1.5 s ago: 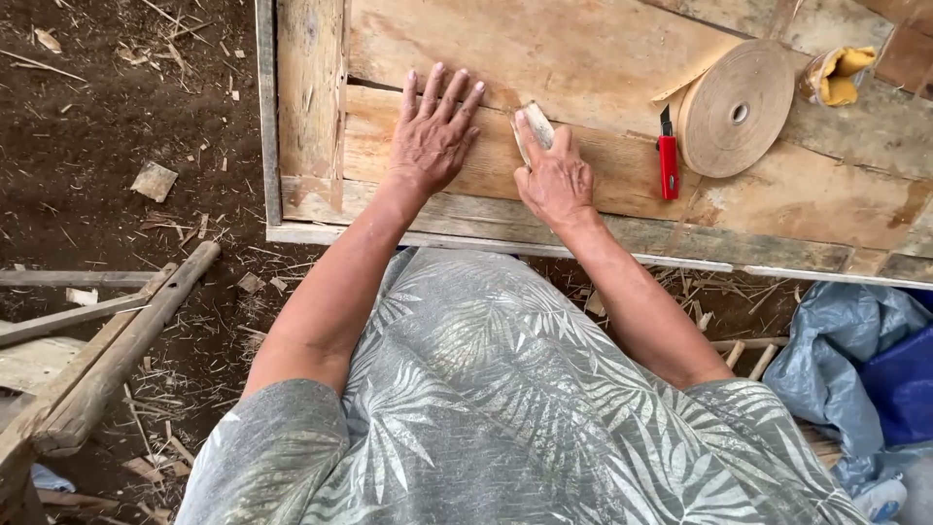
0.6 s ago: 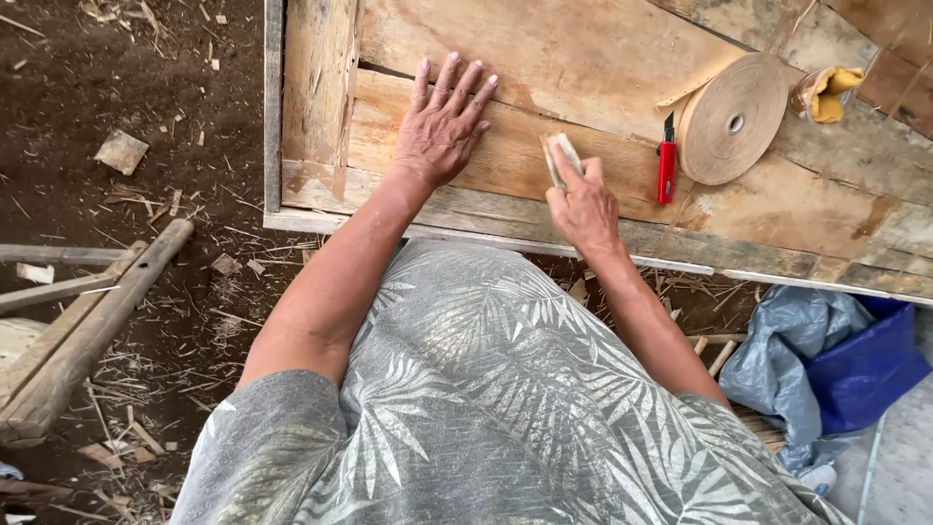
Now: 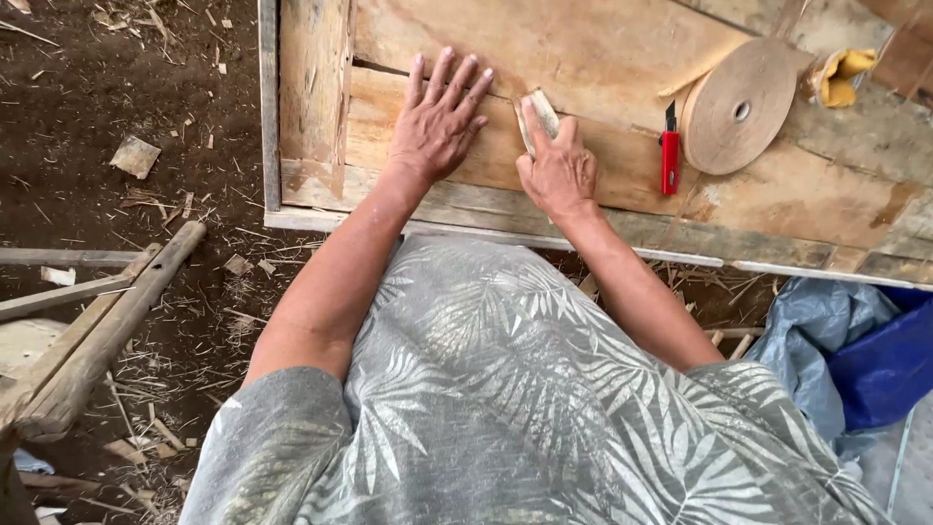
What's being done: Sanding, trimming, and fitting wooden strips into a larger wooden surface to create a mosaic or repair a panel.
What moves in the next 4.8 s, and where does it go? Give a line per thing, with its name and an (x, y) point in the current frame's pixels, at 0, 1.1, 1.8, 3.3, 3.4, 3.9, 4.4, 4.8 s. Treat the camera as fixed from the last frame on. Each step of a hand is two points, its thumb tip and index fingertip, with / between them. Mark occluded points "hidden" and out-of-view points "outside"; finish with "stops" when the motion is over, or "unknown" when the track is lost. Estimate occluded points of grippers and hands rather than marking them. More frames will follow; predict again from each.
pale flat wooden strip: (538, 115) (531, 99) (545, 134) (603, 114) (617, 67) outside outside outside
left hand: (490, 119)/(493, 70) (490, 116)/(493, 66) (490, 112)/(492, 62) (516, 65)/(504, 15) (534, 13)/outside outside outside outside
right hand: (529, 156)/(528, 102) (525, 137)/(523, 84) (538, 169)/(542, 119) (593, 147)/(593, 96) (603, 100)/(610, 41) outside outside (606, 13)/outside

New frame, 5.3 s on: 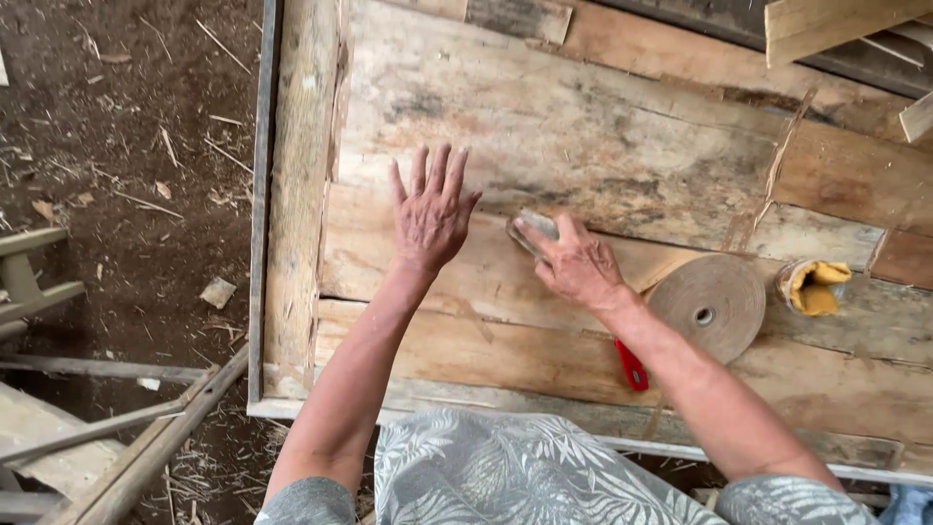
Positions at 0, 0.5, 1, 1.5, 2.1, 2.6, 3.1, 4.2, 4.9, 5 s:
pale flat wooden strip: (535, 232) (537, 233) (539, 229) (555, 207) (542, 15) (539, 7) (539, 8) (564, 62) (564, 138) (583, 132)
small gray rectangular veneer piece: (518, 17) (518, 17) (518, 17) (518, 17) (518, 17) (498, 16) (497, 28) hidden outside outside
left hand: (482, 193)/(465, 151) (500, 94)/(479, 41) (499, 99)/(479, 45) (498, 99)/(478, 46) (497, 95)/(481, 43) (497, 94)/(480, 42) (499, 93)/(483, 40) (496, 94)/(479, 44) stops
right hand: (540, 262)/(520, 224) (543, 263)/(522, 230) (547, 253)/(522, 218) (565, 228)/(561, 172) (565, 48)/outside (563, 46)/outside (553, 52)/outside (564, 101)/(548, 52) (549, 167)/(552, 123) (571, 162)/(575, 120)

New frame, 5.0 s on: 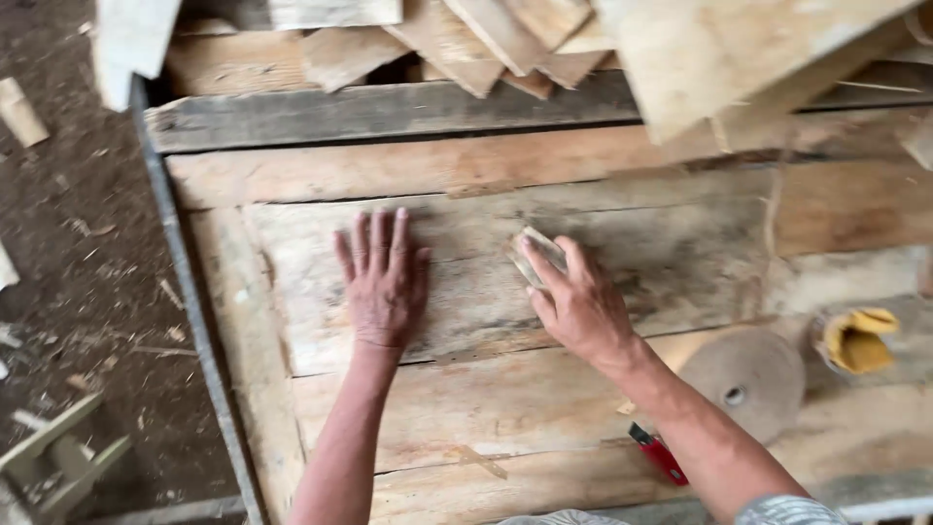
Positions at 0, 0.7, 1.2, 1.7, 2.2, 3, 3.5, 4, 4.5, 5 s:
pale flat wooden strip: (538, 255) (640, 201) (669, 191) (746, 210) (839, 404) (791, 408) (722, 421) (595, 454) (796, 450) (905, 359)
roll of brown paper tape: (736, 392) (736, 392) (736, 392) (736, 392) (736, 392) (724, 386) (665, 379) (495, 377) (480, 376) (480, 376)
left hand: (427, 249)/(402, 211) (456, 253)/(422, 213) (535, 284)/(507, 235) (542, 281)/(506, 233) (528, 275)/(504, 231) (706, 413)/(664, 375) (691, 421)/(624, 371) (478, 419)/(422, 374) (686, 495)/(687, 460) (835, 366)/(821, 335)
right hand: (534, 288)/(525, 247) (626, 237)/(619, 194) (660, 219)/(640, 192) (723, 243)/(721, 202) (812, 391)/(870, 369) (769, 402)/(814, 381) (702, 400)/(754, 376) (572, 466)/(616, 405) (820, 433)/(819, 410) (914, 340)/(923, 312)

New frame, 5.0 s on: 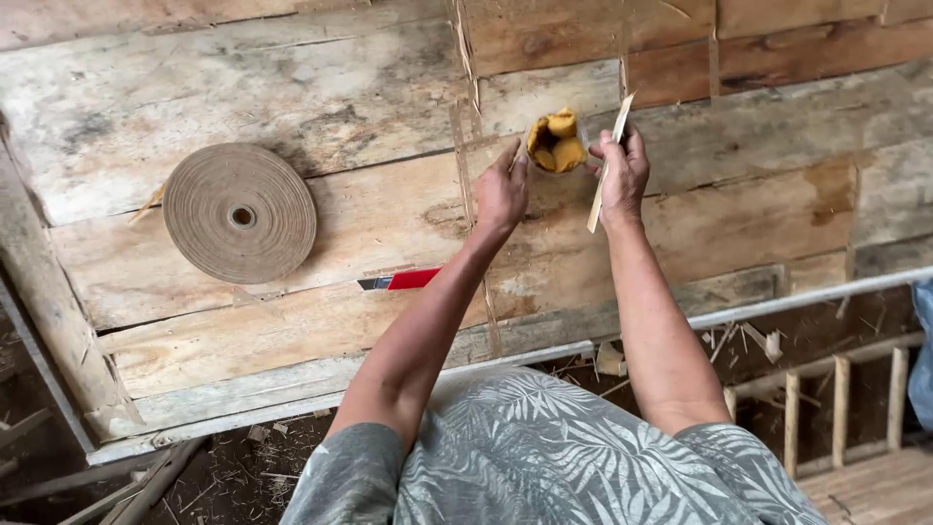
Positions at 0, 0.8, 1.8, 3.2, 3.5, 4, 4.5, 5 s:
pale flat wooden strip: (611, 160) (460, 108) (462, 27) (479, 119) (481, 137) (485, 159) (490, 184) (462, 145)
plastic cup with yellow sponge: (555, 143) (371, 210) (382, 208) stops
left hand: (526, 160)/(524, 142) (339, 218)/(342, 206) (212, 302)/(181, 306) (209, 294)/(182, 299) (206, 290)/(176, 295) (204, 288)/(175, 293) (207, 292)/(179, 295) (209, 296)/(181, 297)
right hand: (603, 136)/(619, 116) (430, 105)/(449, 62) (445, 37)/outside (468, 126)/(469, 89) (472, 146)/(472, 111) (472, 166)/(475, 131) (476, 191)/(484, 159) (449, 156)/(447, 123)

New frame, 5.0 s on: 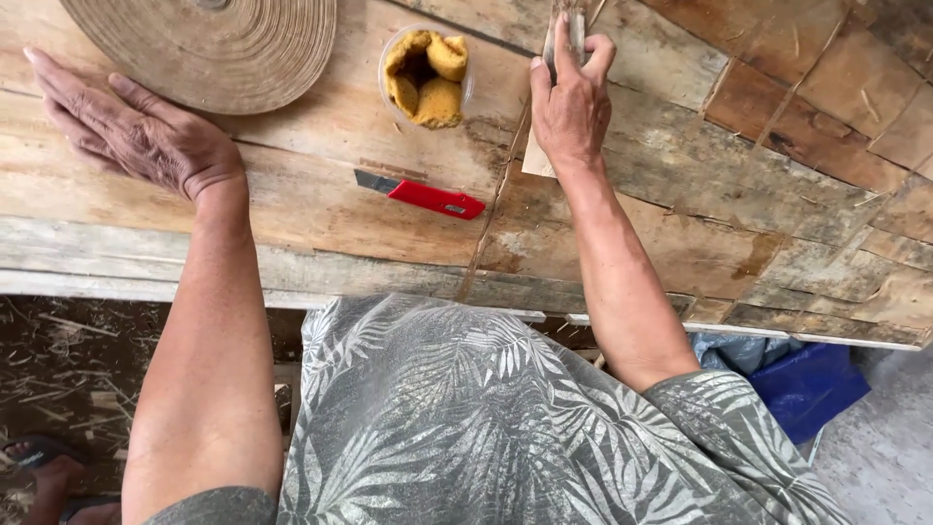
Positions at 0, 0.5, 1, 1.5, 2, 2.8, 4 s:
pale flat wooden strip: (563, 58) (540, 117) (518, 174) (507, 207) (497, 232) (479, 288) (304, 262)
left hand: (104, 85)/(36, 59) (103, 84)/(35, 57) (129, 69)/(67, 57) (138, 67)/(63, 46) (135, 58)/(62, 38) (146, 57)/(75, 24) (224, 216)/(164, 168)
right hand: (539, 63)/(563, 18) (516, 123)/(542, 81) (498, 179)/(518, 141) (488, 211)/(508, 179) (472, 236)/(497, 206) (454, 295)/(477, 265) (307, 282)/(279, 261)

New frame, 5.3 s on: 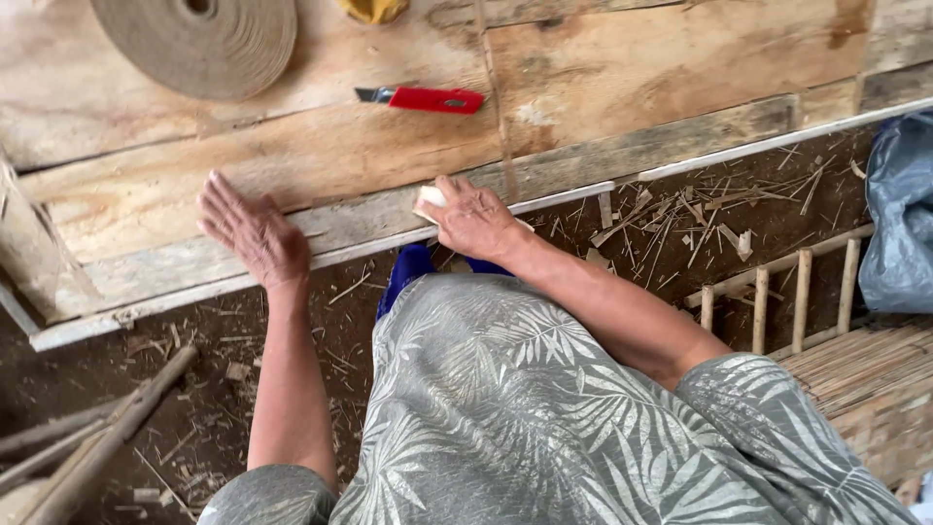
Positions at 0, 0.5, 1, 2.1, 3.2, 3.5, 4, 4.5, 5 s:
pale flat wooden strip: (434, 201) (574, 183) (711, 119) outside (707, 9) outside (779, 5) stops
plastic cup with yellow sponge: (375, 9) (375, 9) (375, 9) (375, 9) (375, 9) (375, 9) (375, 9) outside outside
left hand: (268, 196)/(214, 174) (526, 156)/(514, 112) (665, 100)/(653, 62) (674, 29)/outside (672, 26)/outside (666, 30)/outside (639, 84)/(640, 82) (523, 190)/(517, 168) (521, 161)/(519, 138)
right hand: (444, 226)/(424, 207) (578, 202)/(563, 177) (719, 133)/(705, 109) (728, 4)/outside (727, 24)/outside outside outside (389, 25)/(383, 28) (362, 4)/(361, 25)

